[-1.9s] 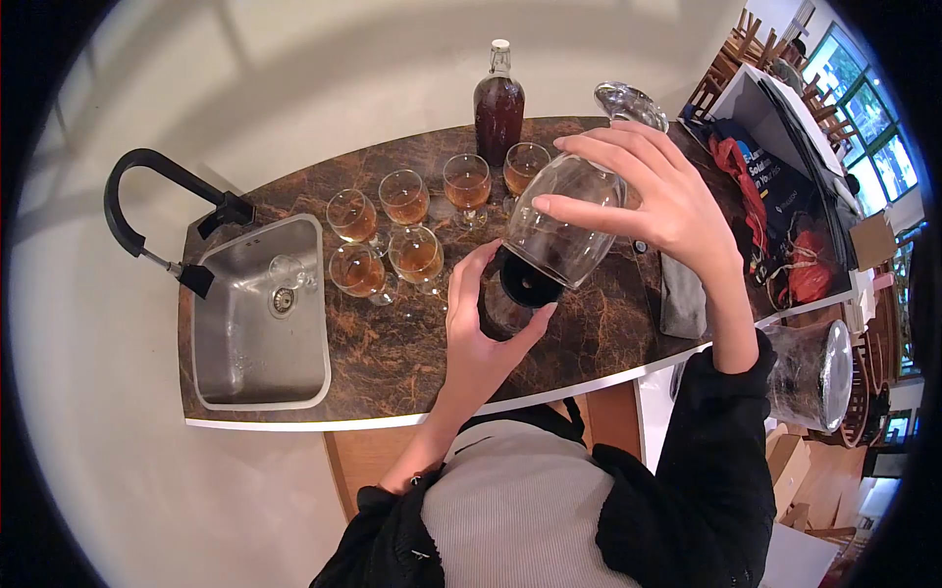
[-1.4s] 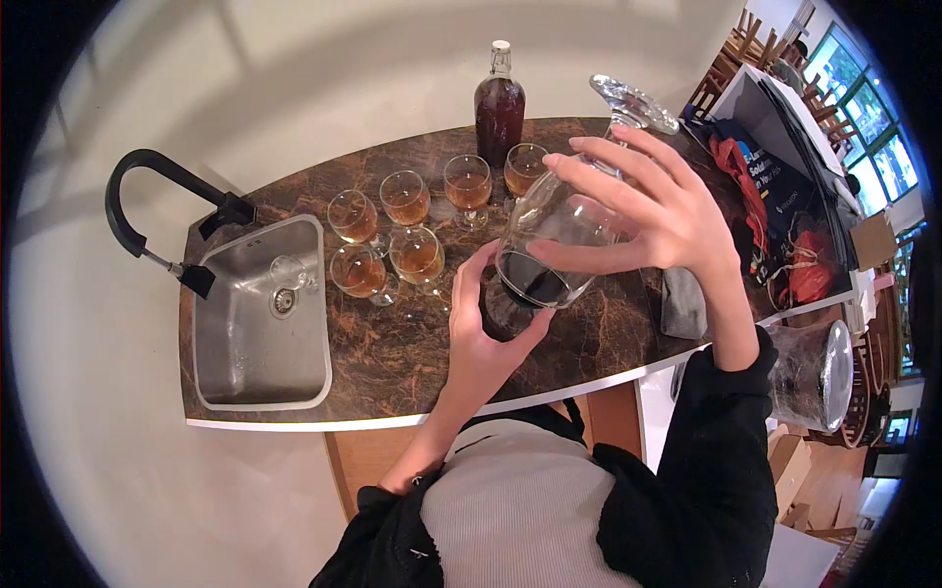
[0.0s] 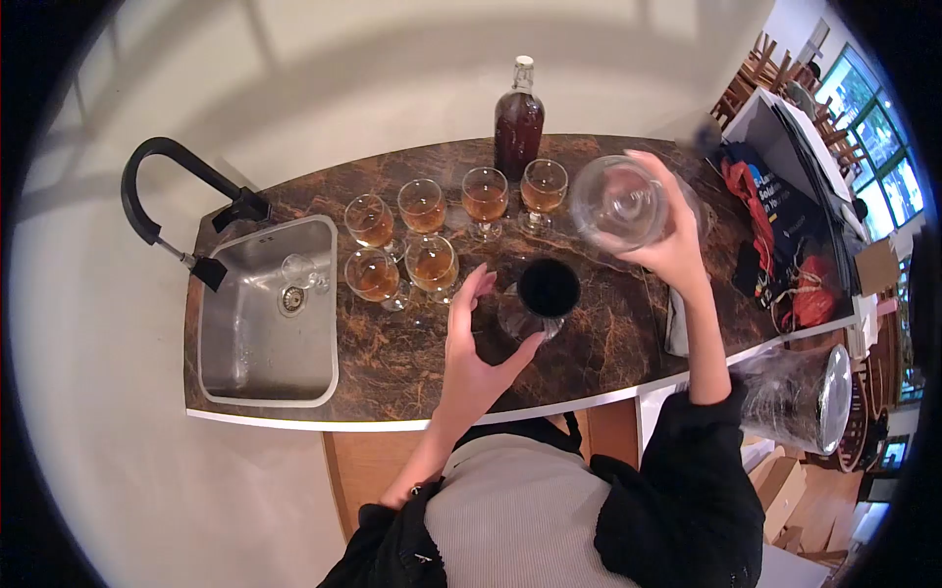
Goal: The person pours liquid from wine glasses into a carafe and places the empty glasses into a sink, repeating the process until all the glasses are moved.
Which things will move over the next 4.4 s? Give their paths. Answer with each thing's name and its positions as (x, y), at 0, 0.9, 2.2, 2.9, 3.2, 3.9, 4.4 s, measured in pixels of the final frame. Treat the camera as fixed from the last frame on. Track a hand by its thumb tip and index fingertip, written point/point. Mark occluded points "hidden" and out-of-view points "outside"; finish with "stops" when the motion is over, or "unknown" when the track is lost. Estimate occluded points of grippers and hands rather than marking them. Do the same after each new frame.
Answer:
clear stemmed wine glass: (621, 204) (291, 340) (300, 320) stops
clear stemmed wine glass: (305, 272) (305, 272) (305, 272) (303, 271) (307, 267) (323, 263) (316, 275)
left hand: (534, 337)/(481, 265) (258, 395)/(239, 372) (214, 419)/(203, 404) (211, 418)/(201, 403) (209, 419)/(200, 405) (213, 415)/(202, 400) (211, 424)/(202, 410)
right hand: (605, 235)/(628, 153) (277, 365)/(303, 331) (303, 325)/(305, 312) (290, 296)/(315, 254) (295, 287)/(314, 253) (315, 296)/(306, 269) (328, 294)/(328, 285)

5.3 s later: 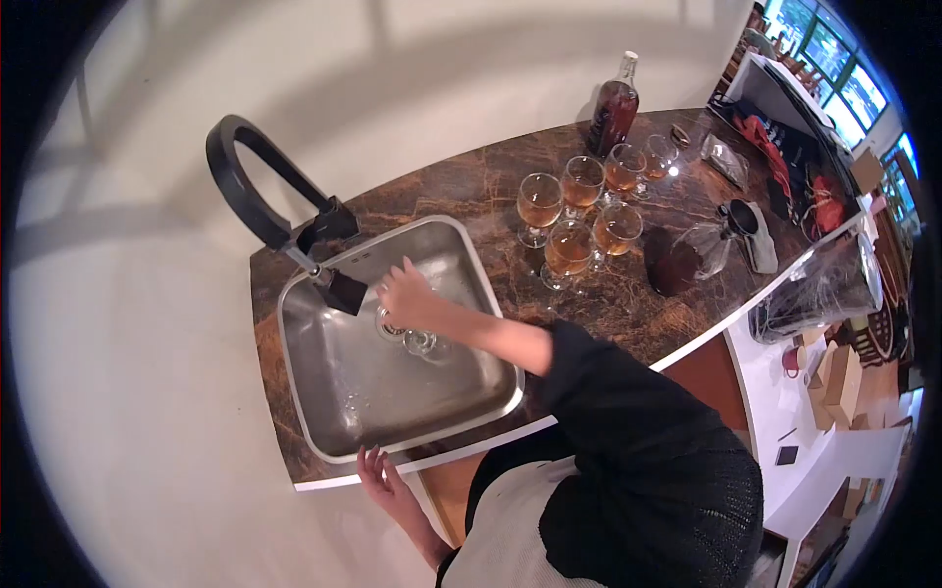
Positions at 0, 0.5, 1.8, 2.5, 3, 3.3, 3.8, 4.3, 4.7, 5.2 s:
clear stemmed wine glass: (615, 232) (617, 233) (815, 233) (761, 183) stops
left hand: (384, 462)/(361, 447) (418, 437)/(393, 416) (691, 299)/(678, 258) (747, 246)/(720, 196) (747, 241)/(724, 199) (748, 243)/(727, 203) (750, 240)/(730, 213) stops
right hand: (385, 315)/(384, 292) (596, 261)/(640, 225) (797, 265)/(807, 205) (765, 212)/(756, 156) (768, 211)/(754, 153) (768, 210)/(754, 154) (772, 211)/(754, 152) (773, 207)/(755, 153) stops

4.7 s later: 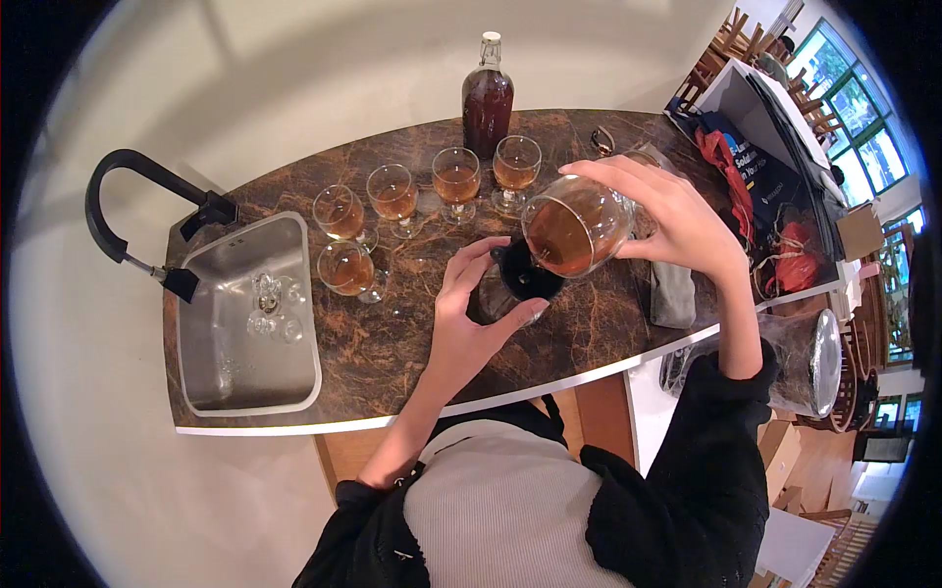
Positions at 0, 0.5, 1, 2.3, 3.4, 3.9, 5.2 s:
clear stemmed wine glass: (578, 225) (580, 225) (580, 224) (576, 222) (575, 227) (566, 229) (591, 196)
right hand: (610, 255)/(578, 165) (615, 252)/(582, 168) (614, 253)/(576, 166) (614, 228)/(557, 171) (600, 209)/(560, 231) (586, 201)/(538, 253) (588, 234)/(588, 143)

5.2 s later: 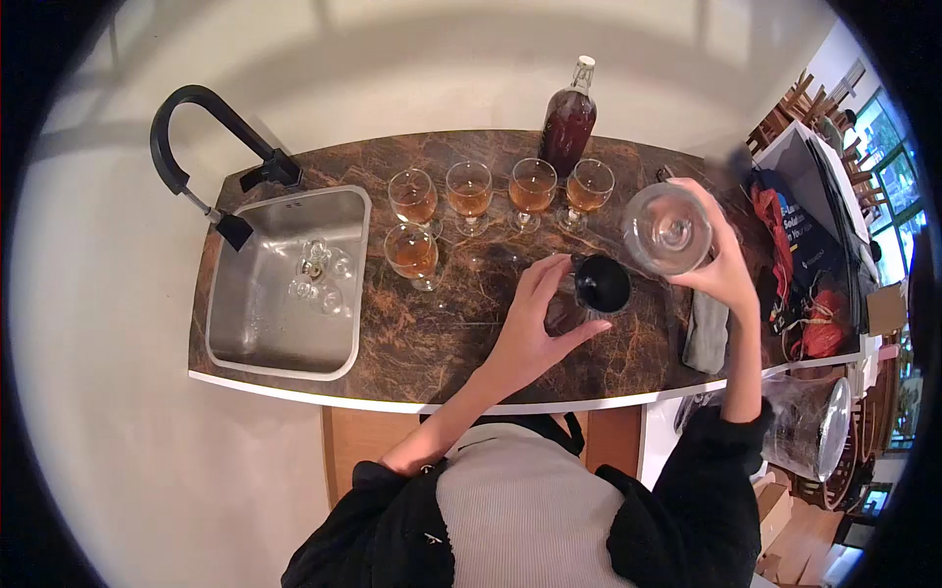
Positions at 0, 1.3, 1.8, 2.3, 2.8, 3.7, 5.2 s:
clear stemmed wine glass: (667, 229) (240, 323) (299, 310) (296, 303) (281, 306) stops
clear stemmed wine glass: (412, 253) (412, 253) (412, 253) (412, 253) (412, 253) (423, 274) (696, 302)
left hand: (598, 327)/(574, 261) (230, 402)/(223, 385) (213, 406)/(205, 390) (216, 399)/(211, 383) (220, 389)/(219, 373) (269, 375)/(268, 356) (617, 316)/(592, 245)
right hand: (657, 263)/(674, 182) (231, 323)/(248, 328) (298, 292)/(293, 308) (307, 291)/(291, 298) (263, 341)/(267, 336) (394, 293)/(439, 258) (657, 338)/(706, 268)

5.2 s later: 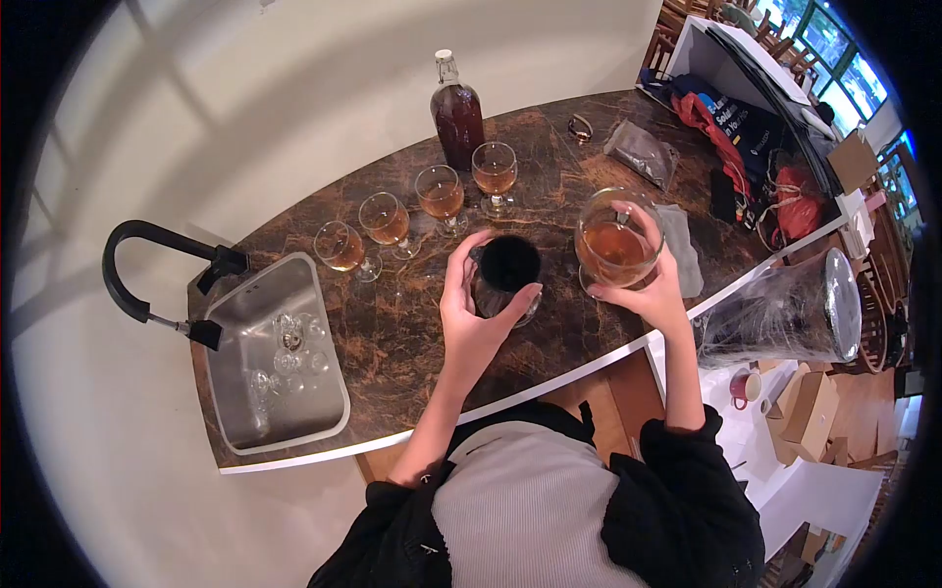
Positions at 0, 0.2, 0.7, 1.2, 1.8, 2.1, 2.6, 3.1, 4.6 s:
clear stemmed wine glass: (617, 243) (601, 220) (576, 210) (575, 213) (564, 220) (562, 222) (558, 223) stops
right hand: (589, 294)/(617, 204) (580, 278)/(600, 185) (572, 270)/(578, 173) (577, 270)/(580, 170) (586, 261)/(562, 173) (592, 257)/(559, 169) (601, 257)/(555, 168) (601, 259)/(553, 164) (611, 243)/(544, 161)

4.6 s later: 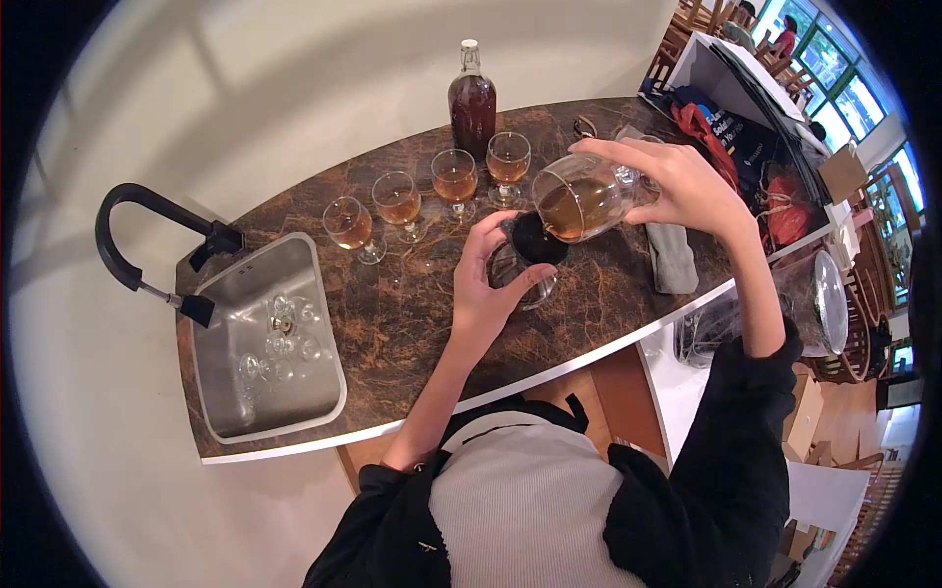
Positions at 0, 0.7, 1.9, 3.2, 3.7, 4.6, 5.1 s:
right hand: (634, 222)/(582, 141) (633, 216)/(576, 140) (645, 156)/(569, 129) (620, 161)/(555, 172) (617, 167)/(554, 167) stops

